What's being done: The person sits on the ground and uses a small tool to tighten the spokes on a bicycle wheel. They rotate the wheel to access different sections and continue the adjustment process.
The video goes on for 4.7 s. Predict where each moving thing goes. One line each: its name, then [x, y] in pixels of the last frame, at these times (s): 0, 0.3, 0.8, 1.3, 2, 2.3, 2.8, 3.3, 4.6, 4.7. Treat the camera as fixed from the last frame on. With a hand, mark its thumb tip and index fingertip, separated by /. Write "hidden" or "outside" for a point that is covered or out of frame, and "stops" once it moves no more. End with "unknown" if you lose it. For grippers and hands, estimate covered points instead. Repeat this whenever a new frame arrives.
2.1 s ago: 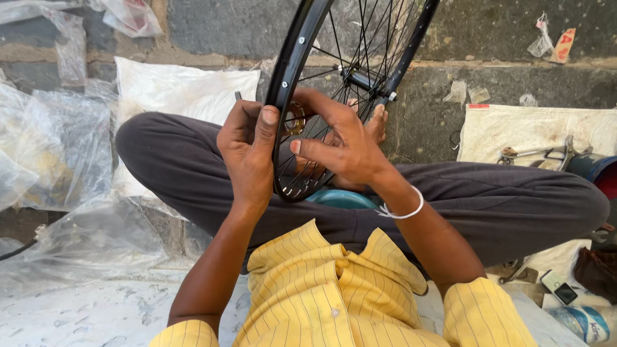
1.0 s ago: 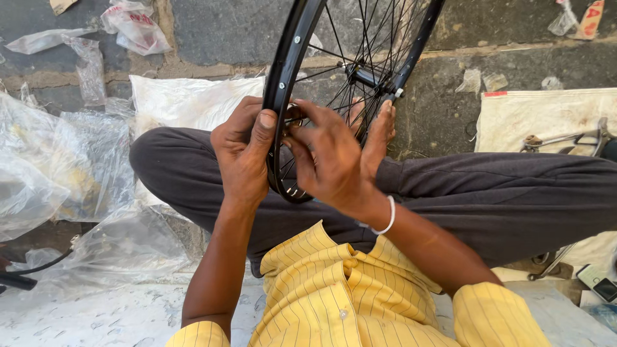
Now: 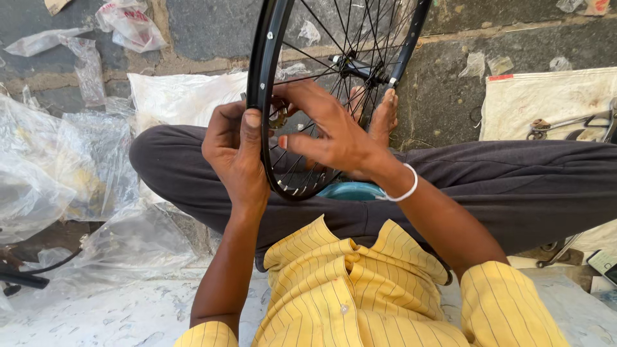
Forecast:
small round metal spoke wrench: [277, 115] [279, 119] [296, 99] [284, 115] [284, 116] [292, 123] [304, 100] [287, 118] [281, 126] [282, 126]
left hand: [251, 115]/[254, 115] [256, 119]/[257, 111] [261, 110]/[258, 96] [261, 111]/[265, 115] [256, 114]/[263, 115] [267, 118]/[273, 111] [264, 106]/[268, 97] [265, 107]/[275, 114] [260, 125]/[264, 123] [262, 127]/[267, 127]
right hand: [288, 144]/[272, 95] [274, 130]/[275, 106] [288, 113]/[296, 84] [283, 120]/[288, 103] [283, 145]/[272, 94] [295, 116]/[299, 108] [298, 120]/[304, 88] [287, 122]/[293, 105] [288, 148]/[279, 110] [282, 143]/[278, 109]

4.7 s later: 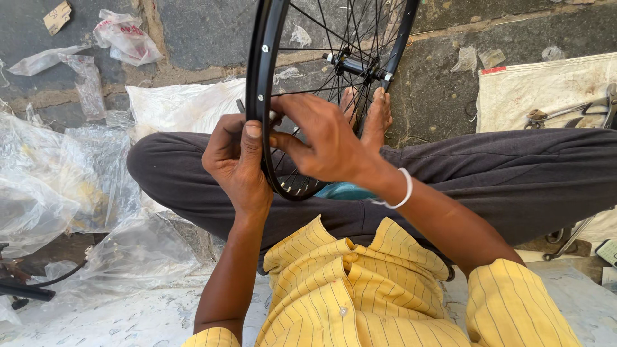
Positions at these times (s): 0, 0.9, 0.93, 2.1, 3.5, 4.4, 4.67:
black spoked bicycle wheel: [339, 66] [338, 65] [340, 65] [325, 64] [331, 68] [336, 67] [340, 64]
small round metal spoke wrench: [275, 123] [273, 121] [274, 118] [267, 121] [274, 109] [281, 119] [277, 120]
left hand: [253, 126]/[258, 125] [248, 122]/[256, 125] [249, 125]/[256, 124] [241, 116]/[257, 127] [224, 105]/[262, 103] [255, 123]/[262, 124] [256, 127]/[263, 122]
right hand: [275, 141]/[270, 106] [276, 140]/[269, 106] [276, 133]/[270, 107] [275, 119]/[273, 108] [268, 131]/[275, 117] [275, 146]/[268, 106] [281, 136]/[278, 111]

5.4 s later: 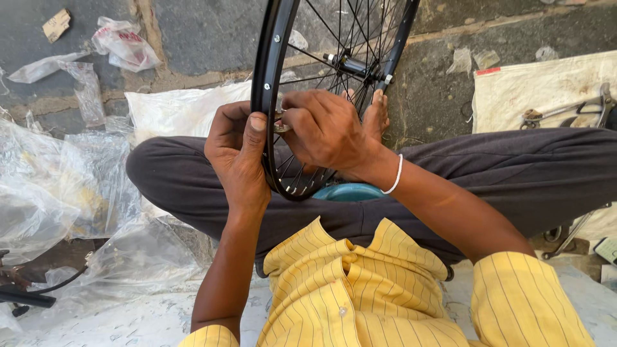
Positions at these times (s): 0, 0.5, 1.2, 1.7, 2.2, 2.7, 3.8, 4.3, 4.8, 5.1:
black spoked bicycle wheel: [342, 66] [336, 65] [339, 64] [341, 65] [339, 71] [335, 66] [324, 76] [324, 78] [326, 74] [332, 70]
small round metal spoke wrench: [281, 123] [276, 113] [277, 119] [279, 125] [275, 121] [267, 129] [285, 128] [275, 140] [275, 135] [278, 129]
left hand: [257, 118]/[258, 113] [247, 116]/[253, 119] [252, 123]/[260, 130] [252, 127]/[259, 132] [237, 102]/[252, 128] [242, 139]/[245, 138] [250, 134]/[258, 152] [253, 132]/[265, 127] [251, 133]/[253, 126] [251, 131]/[257, 125]
right hand: [285, 122]/[290, 113] [279, 147]/[271, 92] [269, 146]/[263, 101] [278, 151]/[265, 111] [273, 141]/[280, 121] [277, 158]/[268, 110] [287, 142]/[281, 115] [274, 150]/[277, 131] [270, 136]/[277, 124] [278, 140]/[267, 114]

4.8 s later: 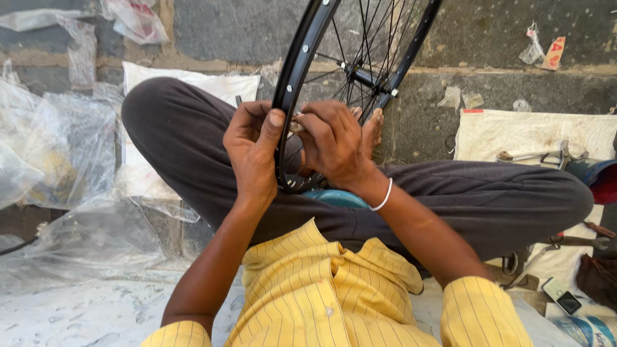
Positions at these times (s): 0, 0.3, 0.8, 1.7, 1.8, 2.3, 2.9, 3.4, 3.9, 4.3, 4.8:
black spoked bicycle wheel: [355, 75] [360, 74] [366, 72] [371, 72] [369, 69] [378, 76] [370, 69] [368, 70] [374, 67] [370, 69] [375, 71]
small round metal spoke wrench: [297, 122] [303, 116] [299, 114] [289, 89] [296, 80] [338, 90] [308, 109] [319, 94] [307, 120] [300, 111] [305, 115]
left hand: [277, 115]/[276, 112] [277, 114]/[279, 111] [264, 100]/[279, 110] [277, 83]/[279, 79] [274, 76]/[279, 82] [303, 84]/[292, 116] [288, 100]/[291, 107] [287, 93]/[285, 125] [293, 111]/[291, 106] [284, 103]/[292, 111] [289, 109]/[296, 105]
right hand: [291, 123]/[302, 112] [302, 126]/[294, 101] [300, 128]/[306, 111] [291, 92]/[295, 77] [294, 93]/[304, 77] [331, 100]/[344, 79] [314, 112]/[320, 102] [312, 114]/[328, 92] [303, 114]/[309, 106] [304, 129]/[307, 99] [303, 130]/[310, 93]

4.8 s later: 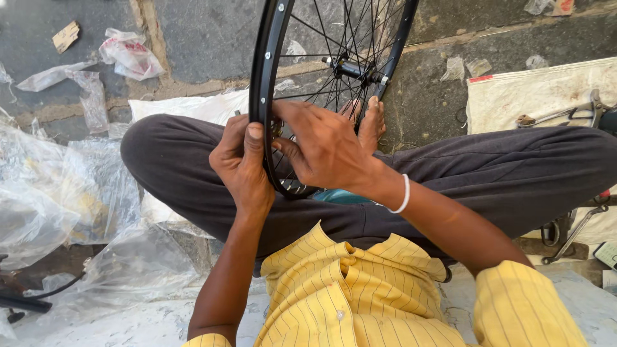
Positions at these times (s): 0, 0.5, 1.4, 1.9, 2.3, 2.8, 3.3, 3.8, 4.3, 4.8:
black spoked bicycle wheel: [339, 69] [339, 68] [334, 70] [346, 70] [339, 72] [337, 76] [338, 63] [342, 71] [347, 71] [331, 82]
small round metal spoke wrench: [277, 128] [281, 124] [282, 128] [290, 124] [284, 85] [267, 99] [311, 81] [291, 117] [295, 128] [307, 109]
left hand: [257, 127]/[267, 120] [255, 124]/[272, 126] [256, 126]/[266, 133] [263, 119]/[276, 129] [241, 99]/[260, 117] [243, 101]/[251, 100] [259, 52]/[268, 88] [267, 116]/[269, 122] [274, 125]/[279, 119] [290, 120]/[261, 86]
right hand: [278, 143]/[276, 106] [279, 147]/[285, 127] [276, 150]/[268, 119] [284, 144]/[291, 126] [278, 107]/[278, 74] [260, 100]/[271, 87] [304, 101]/[319, 80] [287, 139]/[273, 101] [294, 120]/[297, 114] [305, 128]/[321, 100]

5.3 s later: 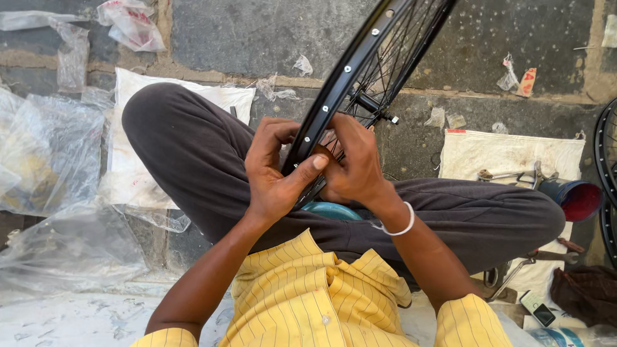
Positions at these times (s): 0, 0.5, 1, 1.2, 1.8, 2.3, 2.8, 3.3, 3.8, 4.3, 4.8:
black spoked bicycle wheel: [362, 96] [354, 93] [354, 96] [364, 90] [368, 86] [375, 89] [376, 89] [377, 89] [374, 92] [374, 73] [360, 77]
small round metal spoke wrench: [331, 118] [331, 129] [331, 141] [328, 138] [321, 130] [323, 127] [328, 124] [317, 129] [331, 130] [342, 121] [353, 112]
left hand: [324, 158]/[306, 127] [319, 157]/[312, 119] [333, 126]/[318, 86] [338, 134]/[324, 97] [308, 138]/[291, 114] [309, 145]/[295, 115] [313, 149]/[295, 119] [318, 144]/[305, 126] [332, 147]/[326, 116] [343, 145]/[320, 117] [338, 120]/[330, 83]
right hand: [319, 146]/[318, 118] [313, 144]/[327, 115] [325, 143]/[326, 126] [332, 148]/[330, 134] [334, 135]/[330, 118] [331, 128]/[324, 117] [334, 121]/[332, 108] [316, 149]/[309, 111] [329, 137]/[338, 118] [332, 132]/[343, 113] [352, 124]/[357, 113]

